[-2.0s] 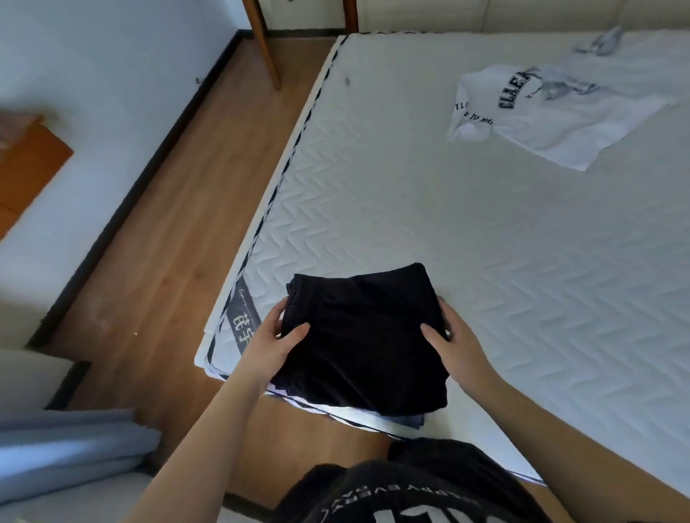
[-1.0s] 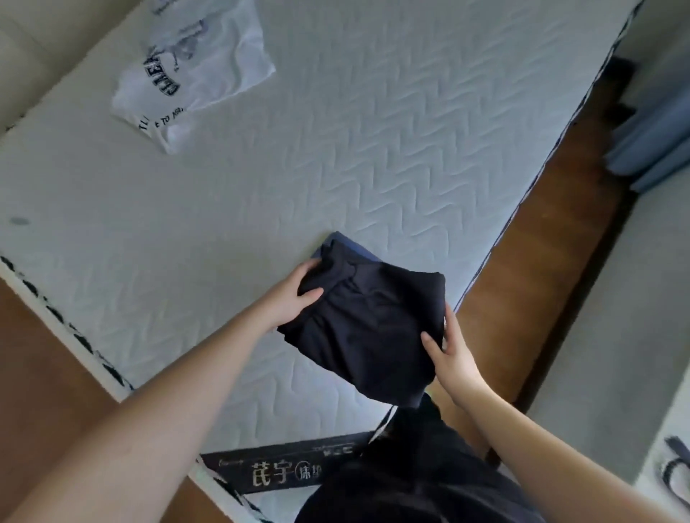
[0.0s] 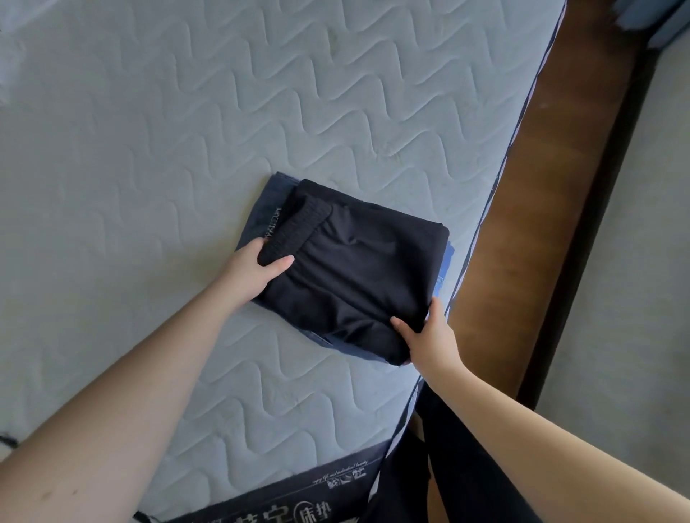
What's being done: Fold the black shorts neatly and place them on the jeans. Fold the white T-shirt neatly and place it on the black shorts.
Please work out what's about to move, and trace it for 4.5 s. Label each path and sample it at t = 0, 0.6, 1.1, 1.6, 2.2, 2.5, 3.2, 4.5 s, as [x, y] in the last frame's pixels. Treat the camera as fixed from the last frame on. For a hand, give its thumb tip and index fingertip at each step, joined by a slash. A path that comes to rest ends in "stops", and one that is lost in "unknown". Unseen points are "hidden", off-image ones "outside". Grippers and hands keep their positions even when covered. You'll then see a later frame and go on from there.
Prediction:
left hand: [292, 256]/[278, 250] [325, 258]/[324, 222] [330, 282]/[328, 231] outside unknown
right hand: [392, 315]/[415, 300] [392, 262]/[405, 225] [419, 282]/[431, 234] outside unknown

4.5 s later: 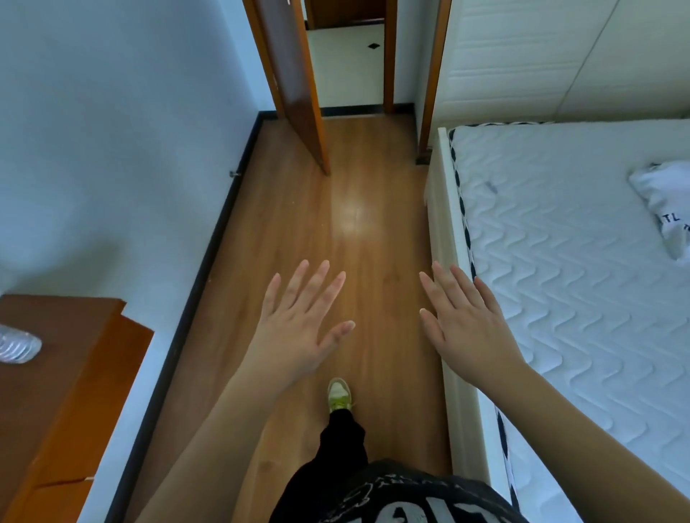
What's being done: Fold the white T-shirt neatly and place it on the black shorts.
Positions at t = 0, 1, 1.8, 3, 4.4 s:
white T-shirt with black lettering: [668, 199] [668, 199] [668, 199] [668, 199] outside
left hand: [349, 318]/[338, 269] [409, 118]/[416, 101] [457, 48]/[474, 38] [624, 109]/[653, 103] [615, 189]/[629, 191]
right hand: [426, 305]/[426, 274] [449, 109]/[461, 108] [484, 58]/[505, 52] [652, 124]/[689, 126] [637, 213]/[648, 215]

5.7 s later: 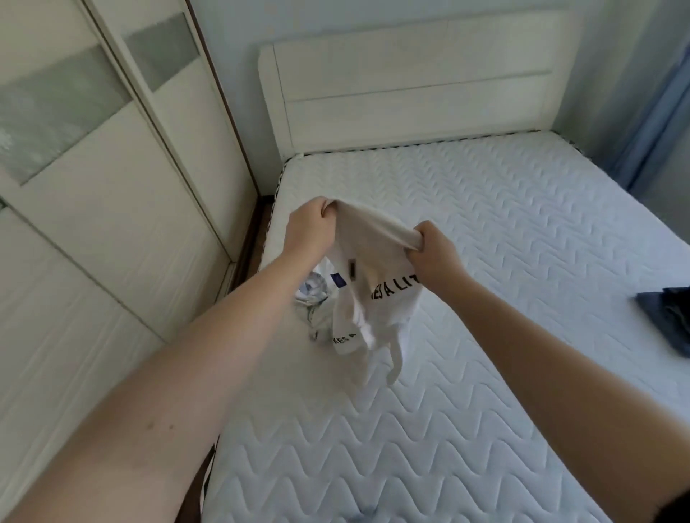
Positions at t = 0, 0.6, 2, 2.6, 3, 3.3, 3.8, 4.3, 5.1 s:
white T-shirt with black lettering: [374, 280] [364, 350] [393, 370] [364, 376] [418, 378] [484, 369] [623, 436] [561, 472] [498, 418]
left hand: [327, 203]/[335, 214] [382, 207]/[372, 216] [377, 275]/[364, 274] [330, 272]/[315, 261] [358, 274]/[332, 271] [471, 261]/[455, 253] [661, 331]/[641, 270] [509, 353]/[520, 364] [444, 310]/[440, 320]
right hand: [414, 248]/[411, 242] [384, 251]/[389, 240] [470, 355]/[462, 335] [420, 344]/[438, 354] [562, 290]/[579, 320] outside outside [681, 378]/[656, 345] [558, 329]/[550, 321]

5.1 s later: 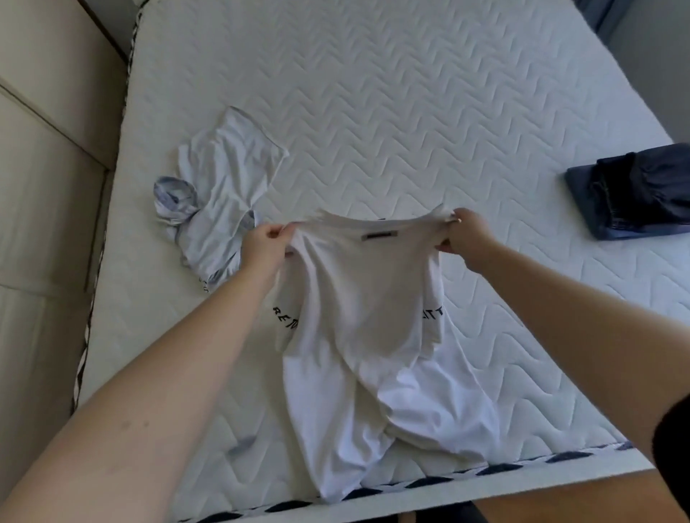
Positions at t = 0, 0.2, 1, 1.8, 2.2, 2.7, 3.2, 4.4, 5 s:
white T-shirt with black lettering: [372, 345] [369, 306] [374, 321] [374, 331] [373, 335] [373, 335] [375, 338] stops
left hand: [295, 227]/[292, 241] [298, 197]/[299, 201] [377, 378]/[369, 353] [340, 475]/[329, 436] [303, 455]/[310, 430] [282, 452]/[282, 439] [281, 457]/[280, 451] [286, 465]/[290, 451] [286, 457]/[287, 456]
right hand: [447, 236]/[442, 224] [432, 200]/[426, 190] [409, 377]/[401, 351] [481, 444]/[461, 416] [491, 423]/[480, 418] [510, 431]/[503, 428] [512, 438]/[503, 422] [526, 445]/[514, 432] [518, 445]/[511, 430]

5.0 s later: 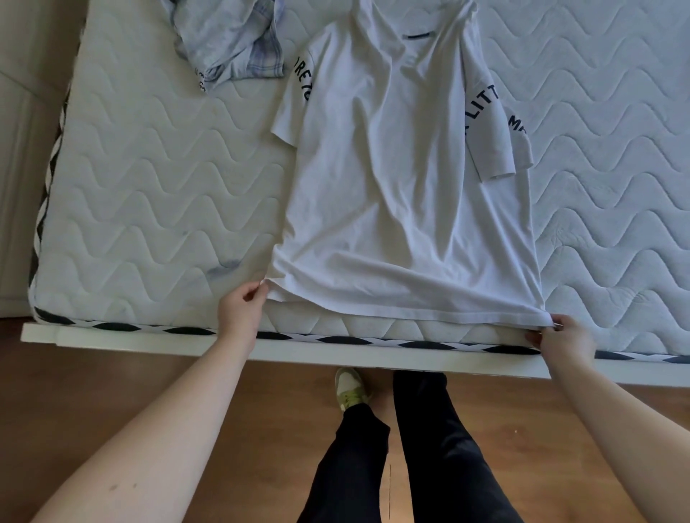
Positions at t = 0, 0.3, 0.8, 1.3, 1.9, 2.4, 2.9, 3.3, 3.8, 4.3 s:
white T-shirt with black lettering: [408, 178] [403, 179] [417, 170] [444, 39] outside outside outside outside [470, 119] [448, 178]
left hand: [269, 284]/[271, 282] [247, 296]/[250, 282] [199, 231]/[204, 212] outside unknown
right hand: [543, 334]/[538, 319] [562, 331]/[548, 319] outside outside unknown

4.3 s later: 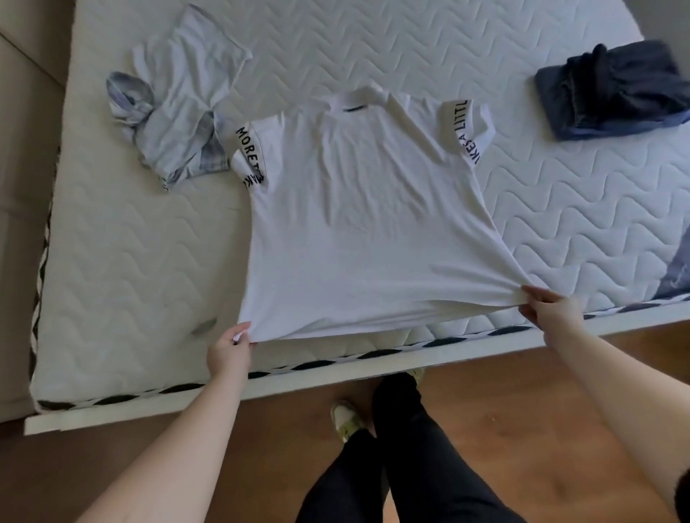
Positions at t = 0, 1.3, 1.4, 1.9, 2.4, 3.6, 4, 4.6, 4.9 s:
white T-shirt with black lettering: [369, 221] [370, 220] [370, 220] [370, 220] [370, 220] [367, 206] [369, 207] [359, 197] [365, 203]
left hand: [244, 334]/[251, 322] [349, 370]/[349, 343] [345, 366]/[347, 341] [322, 335]/[326, 322] [290, 265]/[292, 255] [219, 167]/[211, 176] [223, 171]/[216, 178] [197, 128]/[197, 129] [203, 154]/[192, 142]
right hand: [528, 299]/[522, 288] [410, 355]/[400, 329] [407, 350]/[398, 328] [405, 351]/[396, 330] [369, 268]/[366, 261] [259, 166]/[260, 151] [261, 165]/[257, 154] [259, 153]/[249, 144] [254, 162]/[244, 147]

